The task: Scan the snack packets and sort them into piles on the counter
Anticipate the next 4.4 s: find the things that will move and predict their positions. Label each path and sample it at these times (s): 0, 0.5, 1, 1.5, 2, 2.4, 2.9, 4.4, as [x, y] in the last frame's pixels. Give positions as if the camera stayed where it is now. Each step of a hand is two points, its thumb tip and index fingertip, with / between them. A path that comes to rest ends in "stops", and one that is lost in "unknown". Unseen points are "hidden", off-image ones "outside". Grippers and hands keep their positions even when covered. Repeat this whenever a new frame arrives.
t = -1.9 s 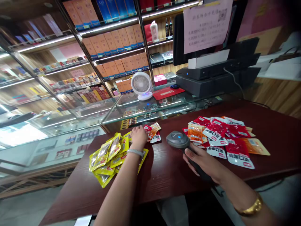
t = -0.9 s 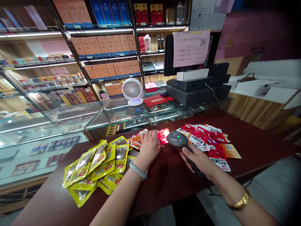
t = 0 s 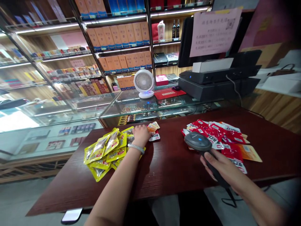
handheld barcode scanner: [202, 147] [191, 145] [205, 144] [210, 142] [179, 140] [177, 142] [183, 144] [176, 142]
orange snack packet: [152, 128] [164, 130] [187, 130] [191, 130] [194, 134] [194, 134] [194, 134] hidden
orange snack packet: hidden hidden [148, 132] [148, 132] [149, 132] [161, 131] [166, 136] [197, 134]
left hand: [154, 132]/[146, 129] [160, 136]/[157, 130] [182, 136]/[180, 128] [189, 130]/[191, 125] [149, 138]/[143, 131] [160, 135]/[156, 129] [164, 138]/[165, 133] [153, 130]/[147, 125]
right hand: [202, 151]/[203, 158] [192, 149]/[192, 155] [207, 149]/[206, 155] [210, 146]/[210, 154] [180, 143]/[182, 150] [176, 146]/[178, 151] [182, 148]/[184, 153] [176, 146]/[178, 152]

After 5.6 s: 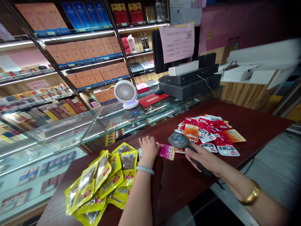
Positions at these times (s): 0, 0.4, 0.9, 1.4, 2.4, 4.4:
handheld barcode scanner: [183, 144] [185, 149] [185, 151] [186, 151] [183, 151] [143, 151]
pink snack packet: [166, 151] [167, 151] [165, 144] [170, 139] [177, 135] hidden
red and white snack packet: [141, 153] [141, 153] [141, 153] [141, 153] [163, 145] hidden
left hand: [161, 142]/[154, 142] [164, 149]/[159, 144] [164, 148]/[159, 141] [167, 144]/[166, 134] [160, 152]/[156, 144] [140, 161]/[136, 152]
right hand: [184, 148]/[187, 155] [187, 153]/[188, 157] [187, 156]/[187, 160] [187, 156]/[189, 161] [186, 156]/[188, 161] [144, 156]/[151, 158]

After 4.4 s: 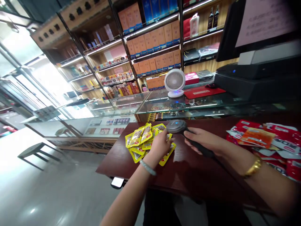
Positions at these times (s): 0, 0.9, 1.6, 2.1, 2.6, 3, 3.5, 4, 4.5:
handheld barcode scanner: [182, 130] [180, 131] [203, 124] [207, 122] [202, 127] [201, 129] [199, 130] [197, 133] [200, 130]
yellow snack packet: hidden [136, 139] [194, 131] [196, 127] [197, 135] stops
yellow snack packet: hidden hidden hidden [162, 135] [168, 135] [171, 137] [182, 138] [185, 142] [189, 133]
left hand: [174, 139]/[172, 131] [138, 143]/[130, 141] [176, 132]/[170, 127] [183, 130]/[176, 126] [172, 134]/[171, 130] [174, 134]/[170, 134] [173, 126]/[172, 129] [174, 127]/[174, 129] [183, 130]/[181, 124]
right hand: [183, 133]/[187, 139] [182, 135]/[185, 139] [201, 131]/[206, 134] [206, 127]/[208, 130] [200, 133]/[206, 136] [199, 133]/[206, 137] [199, 136]/[203, 139] [197, 140]/[200, 142] [199, 136]/[202, 138]

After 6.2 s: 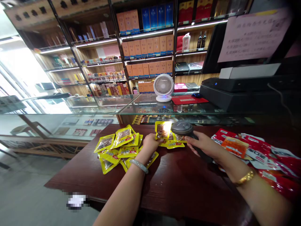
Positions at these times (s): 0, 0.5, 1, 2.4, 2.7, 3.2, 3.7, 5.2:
handheld barcode scanner: [186, 131] [185, 132] [187, 130] [180, 168] [188, 171] [196, 173] [191, 175] [183, 174]
yellow snack packet: hidden hidden [171, 137] [180, 134] stops
yellow snack packet: hidden hidden [143, 152] [150, 162] [159, 164] [168, 158] [206, 166] [206, 166]
yellow snack packet: hidden hidden hidden hidden hidden [130, 162] [129, 162] [156, 160]
right hand: [183, 137]/[187, 141] [182, 139]/[187, 143] [184, 135]/[188, 140] [174, 177]/[178, 177] [183, 180]/[187, 183] [194, 183]/[198, 193] [185, 186]/[195, 200] [178, 186]/[183, 191]

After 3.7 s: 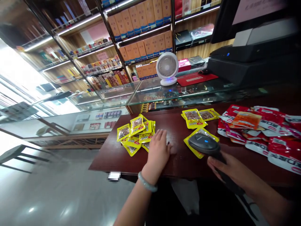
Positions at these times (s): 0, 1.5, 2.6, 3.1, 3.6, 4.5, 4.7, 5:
handheld barcode scanner: [208, 148] [200, 148] [221, 148] [202, 150] [201, 145] [208, 147] [212, 146] [220, 147]
yellow snack packet: [150, 145] [172, 140] hidden [200, 127] [200, 127] [200, 127] [200, 127] hidden
yellow snack packet: hidden hidden [151, 133] [149, 128] [163, 134] [181, 143] [184, 139] [196, 124]
left hand: [171, 143]/[167, 131] [178, 147]/[169, 134] unknown
right hand: [205, 157]/[213, 165] [197, 157]/[201, 160] [218, 156]/[224, 165] [198, 159]/[205, 163] [199, 153]/[203, 158] [206, 153]/[209, 159] [211, 153]/[215, 160] [216, 154]/[222, 165]

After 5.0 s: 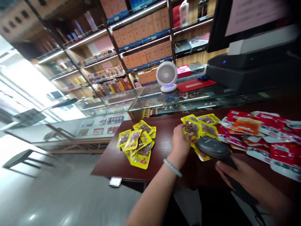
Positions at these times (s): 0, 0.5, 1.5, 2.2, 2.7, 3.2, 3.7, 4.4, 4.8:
handheld barcode scanner: [217, 153] [195, 146] [180, 141] [212, 141] [170, 144] [170, 147] [190, 146] [209, 142] [180, 143]
yellow snack packet: [133, 139] [133, 139] [156, 138] [201, 125] [201, 129] stops
yellow snack packet: [142, 144] [142, 144] [142, 144] [142, 144] [143, 142] [156, 136] [172, 128] [189, 126] [188, 132]
left hand: [189, 133]/[186, 125] [172, 136]/[171, 130] [154, 139]/[148, 138] [192, 132]/[192, 125] [144, 143]/[138, 139] unknown
right hand: [213, 160]/[220, 171] [192, 153]/[199, 160] [178, 148]/[180, 151] [207, 146]/[211, 154] [169, 150]/[175, 155] [167, 153]/[173, 157] [188, 154]/[191, 156] [205, 150]/[210, 157] [177, 149]/[182, 153]

